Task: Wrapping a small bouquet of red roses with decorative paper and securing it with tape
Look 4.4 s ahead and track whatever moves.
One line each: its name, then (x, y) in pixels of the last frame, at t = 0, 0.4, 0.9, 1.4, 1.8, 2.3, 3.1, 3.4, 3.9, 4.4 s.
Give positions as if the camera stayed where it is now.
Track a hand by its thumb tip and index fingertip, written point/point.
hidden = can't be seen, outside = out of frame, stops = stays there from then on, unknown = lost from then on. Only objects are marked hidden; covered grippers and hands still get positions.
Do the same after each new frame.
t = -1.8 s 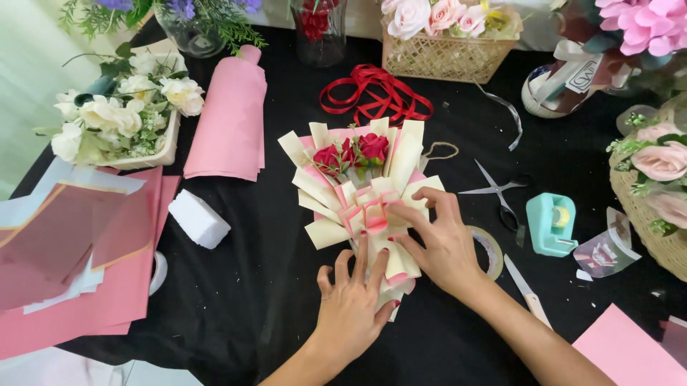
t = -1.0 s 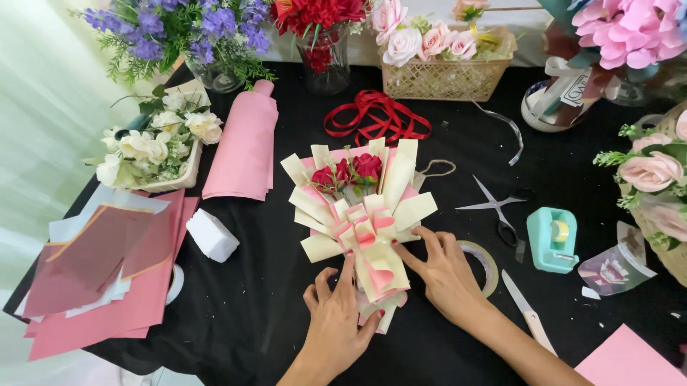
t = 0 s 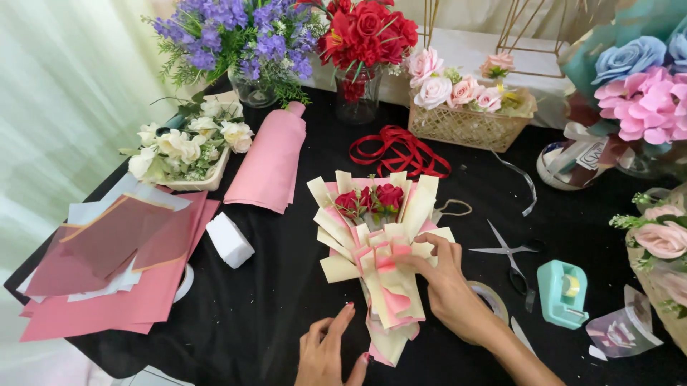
red rose bouquet in cream and pink paper: (378, 249) (378, 252) (374, 248) (376, 248) (383, 258) (384, 247) (402, 224) (409, 227) (418, 256) (414, 268)
clear tape roll: (483, 307) (468, 306) (509, 301) stops
left hand: (369, 358)/(354, 308) (356, 318)/(337, 286) (355, 310)/(329, 277) (359, 306)/(341, 274) (381, 291)/(366, 272) (402, 290)/(359, 265) (415, 308)/(389, 259) (419, 314)/(394, 262) (423, 312)/(401, 276) (417, 314)/(396, 277)
right hand: (446, 282)/(398, 250) (448, 310)/(454, 275) (479, 313)/(503, 279) (452, 329)/(451, 317) (457, 338)/(453, 323) (456, 335)/(453, 319) (495, 338)/(462, 315) (489, 335)/(460, 317) (487, 335)/(461, 317) (481, 333)/(459, 317)

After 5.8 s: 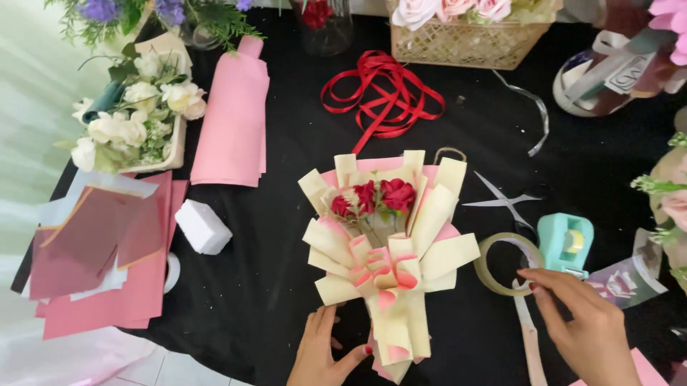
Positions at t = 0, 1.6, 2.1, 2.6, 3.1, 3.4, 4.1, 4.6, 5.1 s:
red rose bouquet in cream and pink paper: (386, 252) (367, 292) (367, 292) (367, 292) (367, 292) (367, 292) (367, 292) (372, 285) (402, 269)
cream and pink wrapping sheet: hidden (233, 105) (230, 152) (407, 376) (392, 377) (380, 373) (395, 355) (400, 352) (397, 348)
left hand: (370, 345)/(341, 296) (236, 153)/(227, 152) (66, 162)/(90, 208) (283, 337)/(324, 350) (294, 334)/(324, 341) (280, 328)/(325, 344) (386, 375)/(385, 326) (390, 349)/(385, 313) (395, 339)/(340, 282)
right hand: (544, 286)/(525, 275) (645, 342)/(635, 319) (516, 358)/(536, 314) outside outside outside/(392, 332) (401, 384)/(396, 316) (425, 330)/(418, 304) (420, 314)/(416, 287)

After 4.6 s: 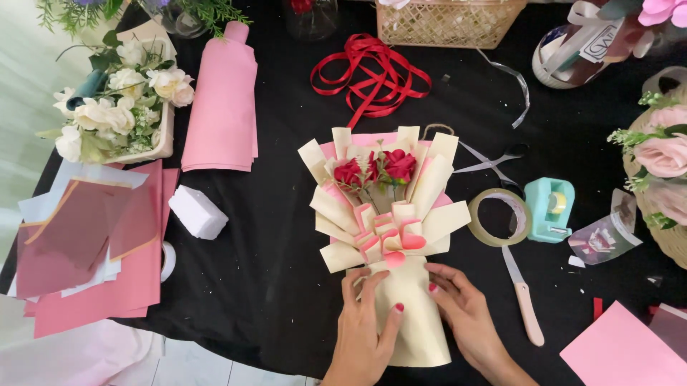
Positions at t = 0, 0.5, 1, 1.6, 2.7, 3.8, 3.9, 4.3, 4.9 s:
red rose bouquet in cream and pink paper: (389, 220) (417, 203) (484, 190) (474, 187) (470, 191) (440, 210) (429, 208) (419, 201) (430, 187)
cream and pink wrapping sheet: (408, 311) (405, 308) (411, 303) (424, 297) (432, 303) (443, 317) (453, 316) (459, 314) (430, 309)
left hand: (399, 307)/(392, 274) (403, 297)/(345, 248) (373, 268)/(328, 223) (377, 242)/(390, 238) (447, 278)/(406, 220) (437, 283)/(427, 252) (426, 275)/(415, 246) (419, 270)/(394, 232) (431, 282)/(423, 246)
right hand: (430, 290)/(422, 267) (425, 274)/(419, 251) (459, 268)/(455, 235) (471, 264)/(466, 229) (448, 260)/(457, 219) (456, 282)/(456, 242) (483, 275)/(468, 235) (473, 266)/(471, 262) (446, 242)/(437, 220)

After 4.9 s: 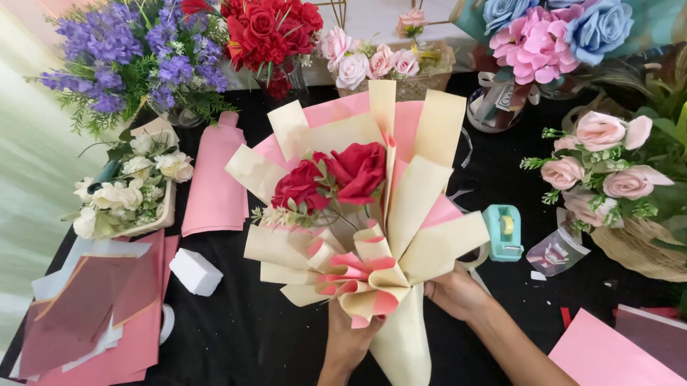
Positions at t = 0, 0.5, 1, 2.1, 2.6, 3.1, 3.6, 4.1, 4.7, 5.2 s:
red rose bouquet in cream and pink paper: (360, 220) (359, 221) (374, 215) (368, 218) (383, 241) (386, 247) (380, 248) (391, 248) (400, 240) (401, 237)
cream and pink wrapping sheet: (403, 338) (408, 330) (408, 335) (397, 336) (406, 350) (402, 355) (401, 358) (413, 357) (412, 353) (416, 350)
left hand: (391, 307)/(382, 277) (391, 299)/(363, 272) (403, 302)/(390, 272) (400, 293)/(380, 270) (402, 304)/(388, 282) (398, 316)/(385, 291) (393, 313)/(385, 292) (378, 314)/(391, 300) (379, 313)/(367, 299) (378, 300)/(368, 294)
right hand: (415, 276)/(404, 257) (422, 289)/(411, 270) (443, 322)/(429, 298) (423, 299)/(397, 264) (404, 293)/(394, 285) (407, 297)/(400, 285) (413, 306)/(405, 283) (418, 299)/(409, 286) (431, 291)/(426, 270) (431, 292)/(421, 275)

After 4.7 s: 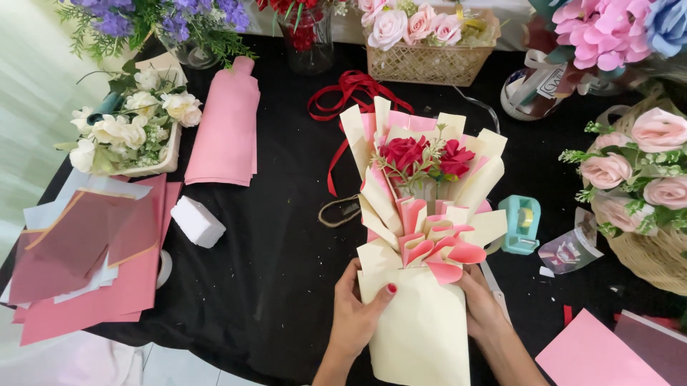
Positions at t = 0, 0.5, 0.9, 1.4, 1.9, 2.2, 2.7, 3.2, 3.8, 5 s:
red rose bouquet in cream and pink paper: (421, 214) (422, 212) (427, 215) (424, 213) (430, 211) (419, 210) (387, 205) (396, 198) (395, 174) (402, 169)
cream and pink wrapping sheet: (419, 327) (422, 324) (420, 326) (422, 326) (426, 327) (421, 331) (421, 328) (412, 328) (415, 292) (420, 271)
left hand: (394, 284)/(381, 269) (391, 272)/(380, 264) (389, 261)/(380, 248) (394, 255)/(383, 245) (389, 265)/(395, 266) (430, 297)/(403, 260) (409, 284)/(396, 255) (418, 289)/(408, 278) (425, 261)/(407, 234) (429, 238)/(404, 208)
right hand: (444, 270)/(439, 249) (444, 271)/(434, 253) (442, 277)/(428, 255) (439, 281)/(428, 257) (443, 272)/(438, 250) (430, 280)/(424, 258) (432, 294)/(442, 248) (427, 285)/(432, 254) (465, 277)/(460, 231) (427, 270)/(432, 237)

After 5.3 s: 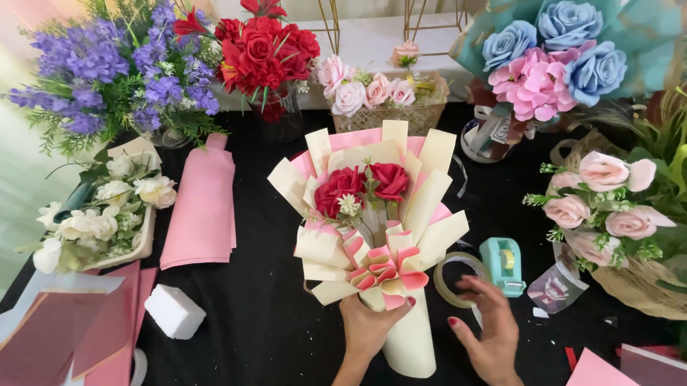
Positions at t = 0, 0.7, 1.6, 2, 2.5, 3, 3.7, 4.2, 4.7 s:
red rose bouquet in cream and pink paper: (374, 231) (346, 224) (334, 239) (328, 235) (357, 230) (358, 226) (368, 227) (368, 228) (361, 227)
cream and pink wrapping sheet: (408, 335) (392, 321) (389, 314) (387, 312) (400, 331) (407, 330) stops
left hand: (412, 298)/(387, 272) (387, 291)/(378, 272) (372, 280)/(365, 271) (372, 282)/(353, 267) (398, 295)/(377, 273) (404, 298)/(391, 283) (404, 304)/(391, 279) (404, 298)/(372, 260) (402, 297)/(385, 277)
right hand: (449, 319)/(468, 278) (531, 288)/(539, 276) (423, 324)/(421, 317) (426, 355)/(426, 271) (402, 282)/(400, 268) (400, 288)/(396, 269) (401, 289)/(395, 269) (402, 289)/(398, 268) (400, 288)/(395, 263)

